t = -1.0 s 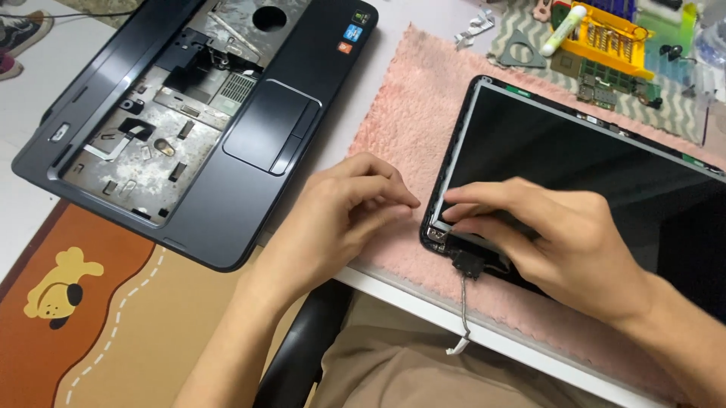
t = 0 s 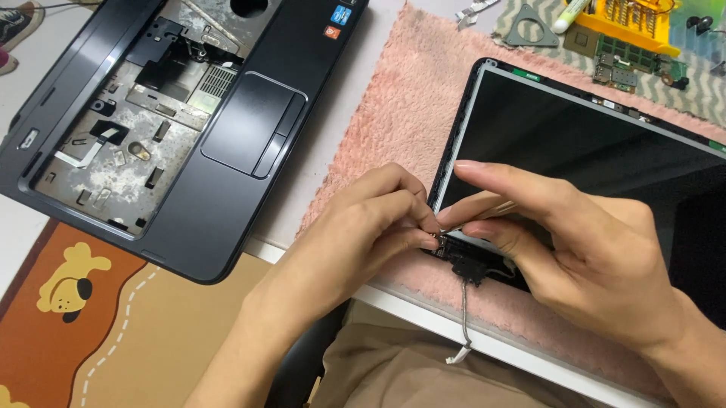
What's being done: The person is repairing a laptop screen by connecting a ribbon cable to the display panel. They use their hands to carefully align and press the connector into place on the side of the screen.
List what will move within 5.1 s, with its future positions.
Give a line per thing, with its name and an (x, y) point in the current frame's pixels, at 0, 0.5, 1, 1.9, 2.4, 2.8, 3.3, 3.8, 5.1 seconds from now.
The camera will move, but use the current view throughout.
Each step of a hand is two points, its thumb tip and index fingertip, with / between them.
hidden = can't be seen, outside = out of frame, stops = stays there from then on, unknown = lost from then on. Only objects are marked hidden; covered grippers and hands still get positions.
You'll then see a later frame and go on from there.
small silver screwdriver: (497, 210) hidden hidden hidden hidden hidden hidden (461, 222) hidden
left hand: (428, 236)/(425, 238) (421, 230)/(431, 224) (422, 234)/(425, 230) (426, 245)/(425, 233) (426, 244)/(423, 233) (429, 245)/(425, 231) (430, 249)/(426, 224) (428, 250)/(416, 232) (428, 251)/(416, 235)
right hand: (467, 230)/(465, 168) (460, 232)/(423, 197) (455, 236)/(432, 198) (451, 238)/(440, 191) (455, 243)/(436, 201) (452, 239)/(443, 197) (440, 242)/(446, 211) (439, 237)/(460, 198) (437, 219)/(452, 190)

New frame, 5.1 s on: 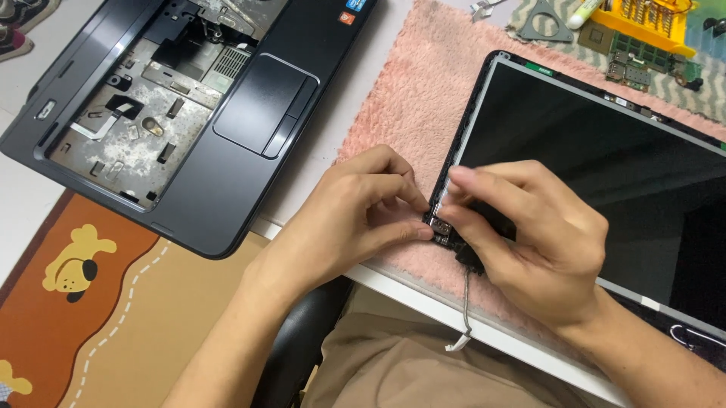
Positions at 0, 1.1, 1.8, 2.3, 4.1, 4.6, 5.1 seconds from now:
small silver screwdriver: hidden hidden (469, 192) (479, 206) outside outside outside
left hand: (434, 236)/(422, 220) (433, 236)/(423, 218) (432, 236)/(422, 219) (417, 219)/(427, 215) unknown
right hand: (445, 203)/(461, 172) (451, 209)/(462, 185) (453, 201)/(457, 156) (453, 207)/(462, 218) outside outside outside

